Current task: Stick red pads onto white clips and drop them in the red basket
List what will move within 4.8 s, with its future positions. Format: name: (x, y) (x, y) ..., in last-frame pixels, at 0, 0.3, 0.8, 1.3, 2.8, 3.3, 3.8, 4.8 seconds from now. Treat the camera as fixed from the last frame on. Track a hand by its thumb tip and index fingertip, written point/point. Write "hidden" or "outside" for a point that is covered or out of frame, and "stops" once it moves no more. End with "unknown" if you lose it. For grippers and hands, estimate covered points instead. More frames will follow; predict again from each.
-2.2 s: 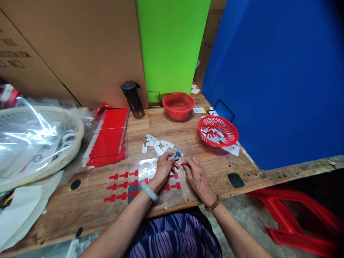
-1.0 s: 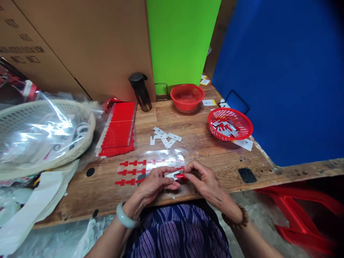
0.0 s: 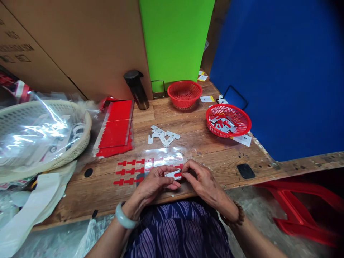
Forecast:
left hand: (178, 181)/(177, 171) (178, 181)/(178, 171) (179, 181)/(178, 171) (179, 178)/(178, 171) (178, 178)/(176, 171) (177, 178)/(175, 170) (178, 177)/(175, 170) (179, 174)/(178, 168)
right hand: (186, 173)/(184, 176) (185, 173)/(184, 176) (186, 173)/(183, 176) (184, 173)/(182, 176) (184, 171)/(182, 174) (183, 171)/(181, 173) (187, 166)/(184, 163) (180, 170)/(181, 172)

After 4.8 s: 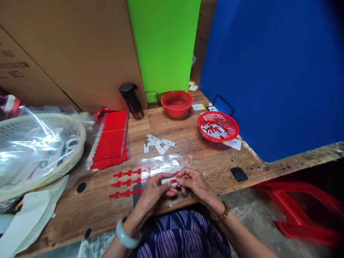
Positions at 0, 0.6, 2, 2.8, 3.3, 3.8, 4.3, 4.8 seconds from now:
white notched clip: hidden hidden (161, 165) (165, 158) (165, 158) (167, 167) (166, 178) (168, 178)
red T-shaped pad: hidden hidden (177, 162) (176, 162) (176, 164) (178, 168) (172, 179) (173, 178)
left hand: (175, 181)/(174, 176) (174, 185)/(178, 174) (162, 167)/(159, 165) (168, 161)/(165, 157) (167, 161)/(164, 157) (169, 172)/(167, 163) (171, 184)/(170, 174) (172, 184)/(171, 173)
right hand: (176, 178)/(177, 179) (182, 140)/(182, 137) (185, 160)/(182, 160) (180, 162)/(177, 164) (181, 165)/(180, 169) (182, 167)/(184, 168) (178, 176)/(179, 178) (179, 176)/(179, 178)

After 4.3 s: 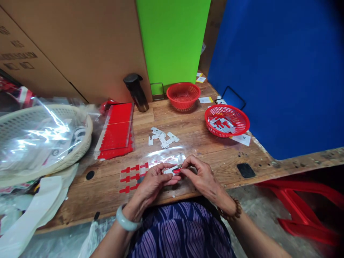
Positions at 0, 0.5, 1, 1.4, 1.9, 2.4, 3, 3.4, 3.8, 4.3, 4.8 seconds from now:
white notched clip: (170, 171) (172, 171) (172, 171) (171, 170) (170, 170) (171, 172) (171, 172) (169, 172) (169, 175) (170, 172) (210, 125)
red T-shaped pad: (176, 171) (178, 171) (177, 171) (177, 171) (177, 171) (178, 172) (177, 173) (177, 173) (176, 176) (175, 174) (212, 130)
left hand: (175, 176)/(175, 166) (176, 176)/(176, 166) (176, 177)/(176, 166) (178, 173)/(175, 167) (179, 172)/(174, 166) (178, 175)/(175, 168) (179, 175)/(175, 169) (175, 177)/(173, 170) (176, 179)/(174, 172) (177, 176)/(175, 170) (175, 167)/(173, 162)
right hand: (182, 169)/(183, 171) (183, 169)/(184, 171) (183, 170)/(183, 171) (183, 169)/(182, 171) (184, 171)/(183, 174) (185, 169)/(182, 170) (183, 169)/(180, 170) (184, 165)/(180, 167) (178, 171)/(179, 176) (177, 169)/(178, 174) (211, 133)/(210, 135)

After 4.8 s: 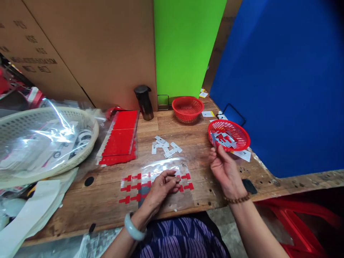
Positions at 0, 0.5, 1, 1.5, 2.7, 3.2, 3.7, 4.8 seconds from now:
white notched clip: (176, 148) (175, 147) (173, 153) (173, 153) (179, 175) (182, 180) (179, 183) (175, 174)
left hand: (179, 178)/(176, 173) (181, 182)/(177, 178) (178, 178)/(176, 177) (178, 178)/(175, 176) (177, 177)/(178, 178) (179, 180)/(181, 183) (185, 181)/(181, 182) (178, 175)/(176, 171)
right hand: (216, 148)/(215, 149) (175, 152)/(172, 151) (177, 155)/(173, 154) (177, 154)/(175, 155) (185, 178)/(180, 174) (189, 185)/(184, 178) (191, 188)/(184, 180) (192, 176)/(190, 179)

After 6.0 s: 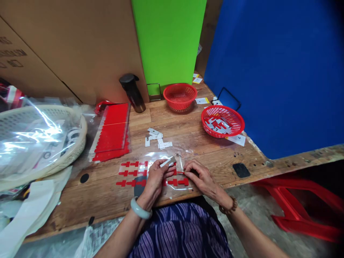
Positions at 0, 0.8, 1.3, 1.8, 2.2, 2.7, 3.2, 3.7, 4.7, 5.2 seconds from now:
white notched clip: (168, 162) (168, 172) (169, 172) (169, 172) (167, 173) (166, 173) (166, 173) (165, 172) (163, 172) (169, 175)
red T-shaped pad: (181, 173) (175, 173) (174, 172) (174, 171) (173, 172) (173, 174) (173, 173) (173, 172) (171, 170) (171, 169)
left hand: (171, 164)/(168, 161) (171, 174)/(171, 168) (171, 174)/(172, 167) (172, 173)/(173, 167) (175, 174)/(170, 169) (174, 174)/(169, 169) (174, 174)/(169, 169) (171, 174)/(168, 169) (171, 172)/(167, 169) (172, 175)/(170, 173)
right hand: (187, 172)/(188, 176) (181, 169)/(182, 171) (179, 170)/(179, 172) (179, 170)/(179, 172) (177, 172)/(177, 173) (179, 171)/(178, 174) (180, 171)/(177, 173) (182, 164)/(181, 157) (170, 172)/(171, 171) (176, 165)/(171, 166)

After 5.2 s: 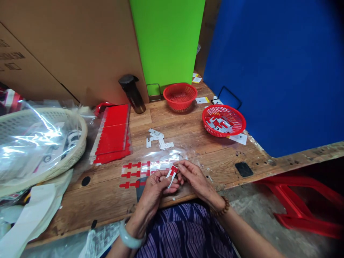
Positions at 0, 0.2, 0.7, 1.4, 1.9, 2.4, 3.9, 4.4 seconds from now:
white notched clip: (171, 176) (173, 177) (175, 177) (175, 179) (176, 179) (176, 182) hidden hidden
red T-shaped pad: (174, 170) (175, 171) (176, 173) (178, 173) (178, 174) (181, 178) hidden hidden
left hand: (175, 176)/(172, 174) (177, 178)/(172, 174) (179, 179)/(175, 176) (179, 179)/(174, 177) (181, 182)/(176, 180) (181, 185)/(177, 182) (174, 185)/(179, 172) (175, 180)/(178, 168)
right hand: (179, 166)/(174, 167) (177, 170)/(175, 172) (178, 168)/(177, 177) (185, 163)/(178, 172) (182, 175)/(177, 171) (182, 182)/(179, 172) (191, 134)/(193, 128) (173, 146)/(171, 147)

